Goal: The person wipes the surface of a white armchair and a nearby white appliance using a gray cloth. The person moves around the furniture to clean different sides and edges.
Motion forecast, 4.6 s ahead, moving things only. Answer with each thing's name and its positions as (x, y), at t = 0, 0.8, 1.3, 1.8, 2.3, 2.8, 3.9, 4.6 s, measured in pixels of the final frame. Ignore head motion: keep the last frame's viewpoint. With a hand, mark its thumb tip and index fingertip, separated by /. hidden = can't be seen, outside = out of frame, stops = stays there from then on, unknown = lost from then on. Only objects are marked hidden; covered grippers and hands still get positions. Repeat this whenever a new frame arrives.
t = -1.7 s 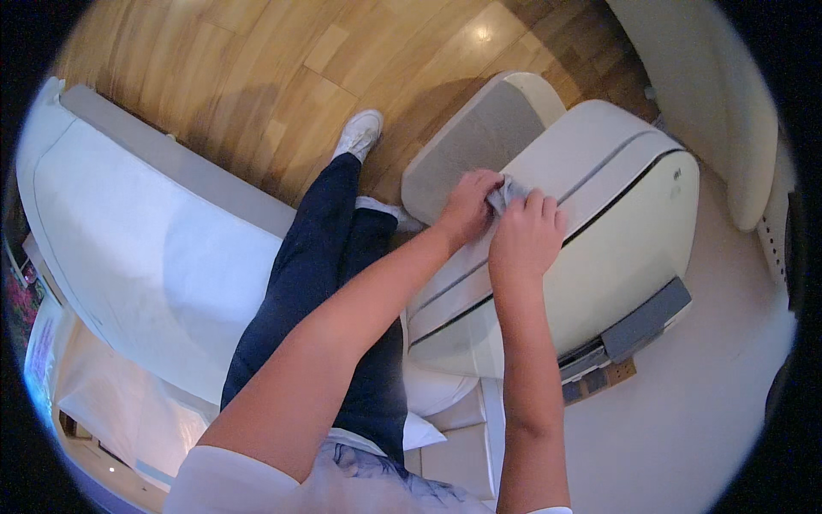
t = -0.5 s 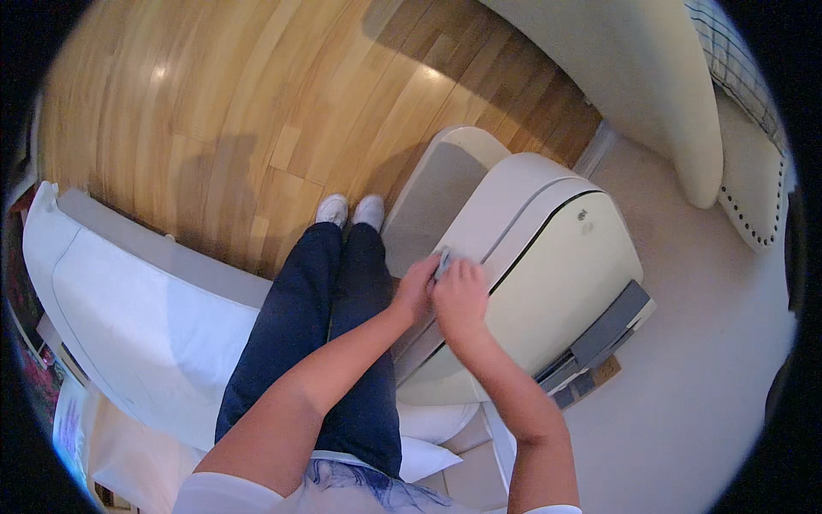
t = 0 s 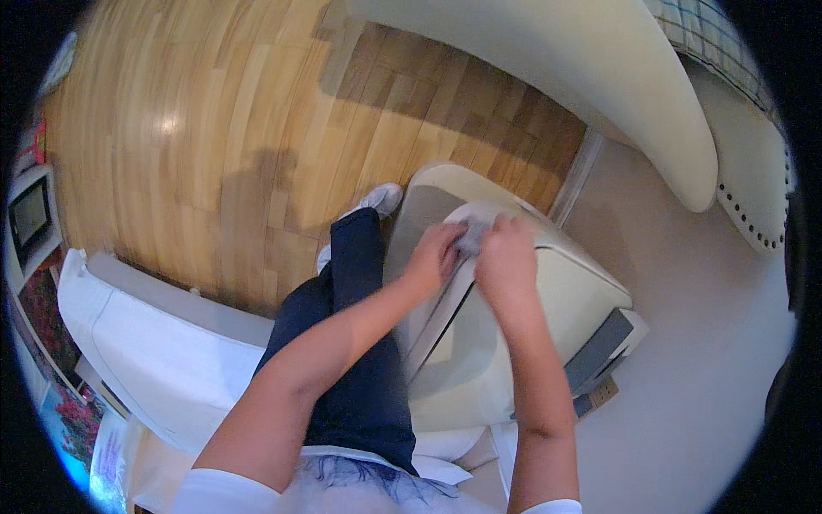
gray cloth: (471, 238) (500, 241) (510, 223) (515, 226) (550, 249) (575, 267) (557, 270) (517, 153)
left hand: (454, 254)/(463, 233) (473, 247)/(485, 232) (486, 222)/(497, 213) (492, 224)/(505, 219) (534, 247)/(545, 247) (557, 261)/(571, 261) (536, 258)/(551, 262) (482, 89)/(489, 106)
right hand: (486, 251)/(488, 246) (526, 248)/(517, 240) (530, 235)/(525, 230) (535, 242)/(531, 235) (564, 262)/(563, 259) (591, 274)/(588, 274) (570, 283)/(573, 278) (554, 202)/(537, 188)

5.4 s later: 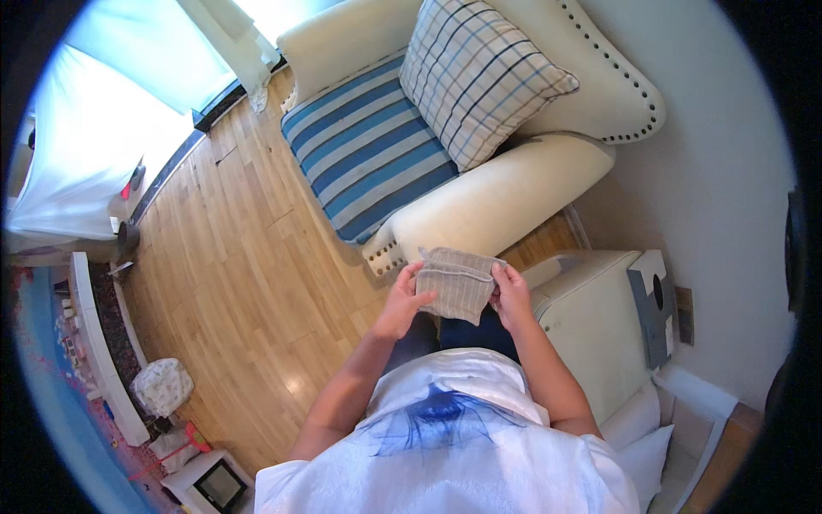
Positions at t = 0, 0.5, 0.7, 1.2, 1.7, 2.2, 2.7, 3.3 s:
gray cloth: (455, 283) (455, 239) (454, 242) (461, 236) (459, 221) (454, 242) (452, 232) (452, 227)
left hand: (436, 291)/(428, 264) (436, 250)/(423, 234) (438, 257)/(423, 240) (448, 263)/(442, 236) (440, 244)/(446, 226) (445, 280)/(451, 258) (442, 249)/(435, 237) (430, 229)/(416, 216)
right hand: (494, 265)/(485, 266) (492, 227)/(494, 216) (479, 241)/(482, 224) (481, 254)/(482, 247) (491, 227)/(488, 218) (476, 276)/(472, 261) (472, 239)/(469, 239) (472, 226)/(482, 217)

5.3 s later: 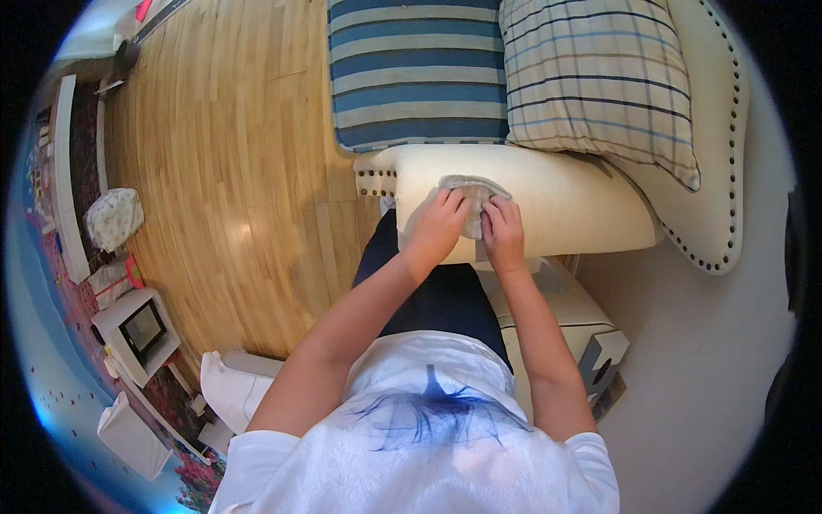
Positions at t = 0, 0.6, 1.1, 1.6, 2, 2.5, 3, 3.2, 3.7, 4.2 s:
gray cloth: (473, 203) (434, 190) (421, 241) (477, 241) (474, 241) (509, 222) (565, 202) (580, 207) (564, 194) (550, 220)
left hand: (459, 221)/(468, 203) (419, 203)/(427, 188) (413, 264)/(419, 247) (464, 262)/(471, 250) (459, 264)/(468, 252) (490, 240)/(499, 228) (542, 221)/(560, 210) (557, 222)/(575, 212) (545, 209)/(564, 198) (530, 234)/(553, 225)
right hand: (484, 221)/(485, 208) (445, 202)/(442, 188) (430, 259)/(427, 245) (480, 253)/(482, 244) (480, 255)/(484, 250) (506, 232)/(510, 226) (565, 215)/(571, 204) (576, 215)/(584, 204) (563, 205)/(569, 193) (548, 236)/(560, 222)

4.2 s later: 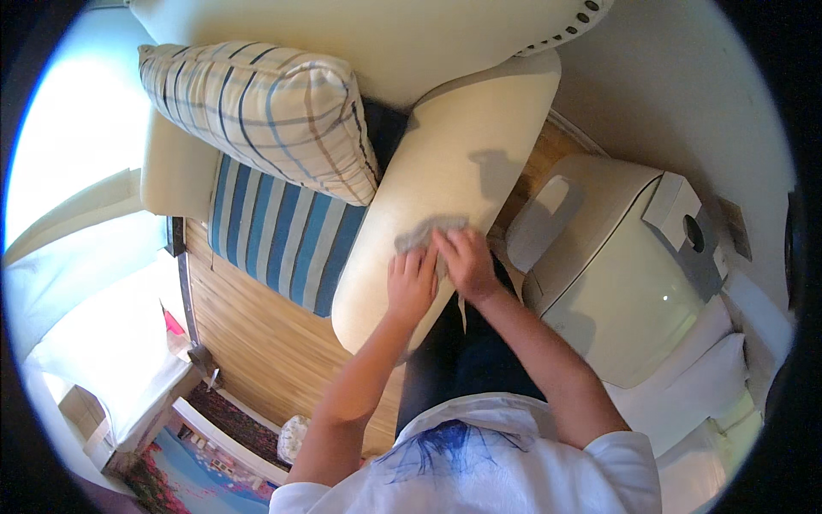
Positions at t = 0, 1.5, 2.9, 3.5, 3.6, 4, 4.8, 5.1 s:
gray cloth: (430, 238) (490, 192) (404, 340) (389, 322) (384, 342) (358, 336) (364, 311) (360, 297)
left hand: (434, 267)/(437, 239) (487, 220)/(501, 205) (389, 358)/(404, 350) (390, 340)/(392, 327) (388, 357)/(387, 346) (380, 345)/(365, 338) (378, 307)/(369, 307) (373, 294)/(366, 292)
right hand: (448, 247)/(438, 228) (495, 211)/(502, 194) (412, 350)/(413, 342) (404, 328)/(397, 322) (396, 350)/(389, 342) (364, 350)/(353, 344) (361, 319)/(359, 315) (350, 302)/(352, 298)

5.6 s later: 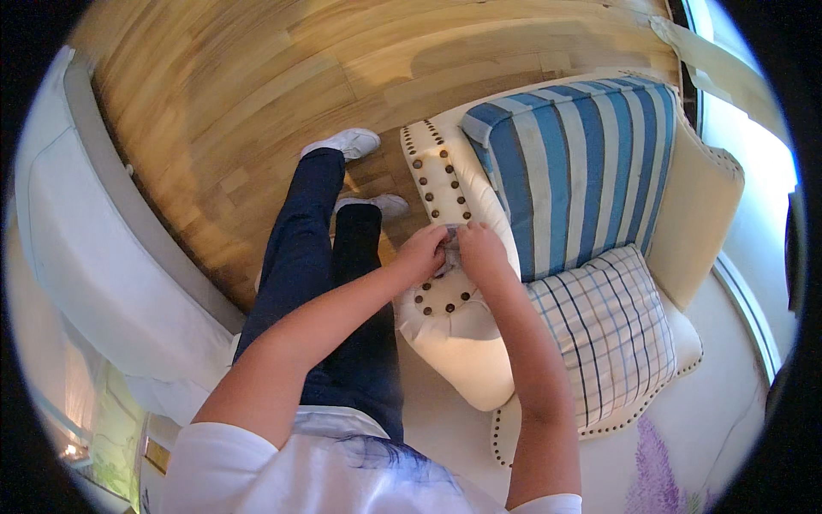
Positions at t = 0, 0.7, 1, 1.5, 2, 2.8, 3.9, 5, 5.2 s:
gray cloth: (451, 248) (450, 253) (449, 190) (441, 164) (473, 221) (471, 237) (432, 287) (493, 232) (496, 275)
left hand: (441, 251)/(444, 242) (444, 254)/(446, 236) (441, 208)/(440, 188) (437, 186)/(438, 175) (468, 230)/(469, 225) (461, 241)/(466, 230) (425, 292)/(434, 278) (487, 235)/(484, 227) (486, 282)/(486, 271)
right hand: (465, 246)/(462, 242) (457, 241)/(455, 232) (463, 199)/(462, 192) (456, 178)/(455, 172) (485, 227)/(484, 220) (484, 234)/(481, 234) (444, 290)/(446, 290) (505, 227)/(500, 220) (507, 279)/(506, 269)

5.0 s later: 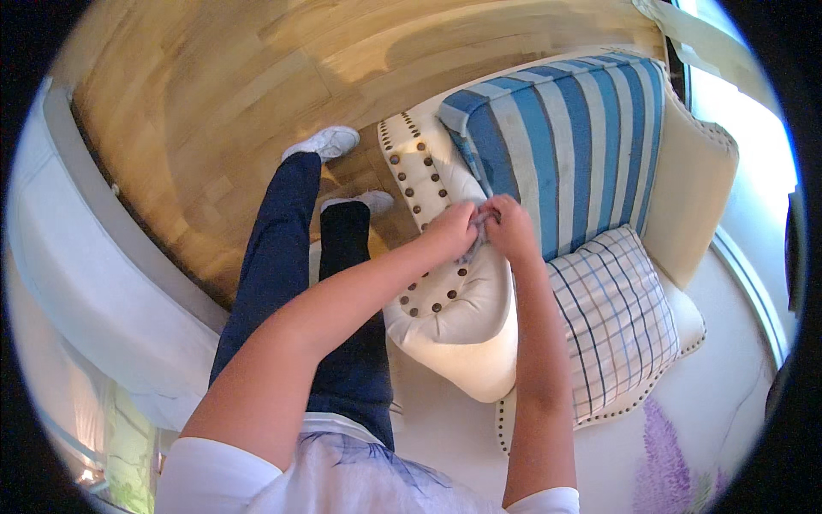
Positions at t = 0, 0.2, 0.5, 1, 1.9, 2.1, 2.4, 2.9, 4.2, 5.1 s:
gray cloth: (479, 224) (485, 268) (479, 313) (506, 353) (505, 346) (502, 326) (504, 328) (504, 372) (480, 391) (467, 319)
left hand: (473, 227)/(469, 219) (475, 276)/(474, 265) (465, 337)/(474, 328) (497, 360)/(502, 356) (484, 358)/(501, 350) (480, 339)/(500, 330) (479, 343)/(500, 332) (485, 376)/(500, 373) (471, 394)/(479, 393) (435, 330)/(455, 325)
right hand: (491, 217)/(486, 210) (496, 272)/(495, 261) (482, 331)/(488, 323) (494, 361)/(503, 355) (490, 354)/(498, 352) (488, 336)/(497, 332) (492, 341)/(501, 332) (492, 375)/(502, 375) (472, 387)/(474, 388) (443, 334)/(458, 330)

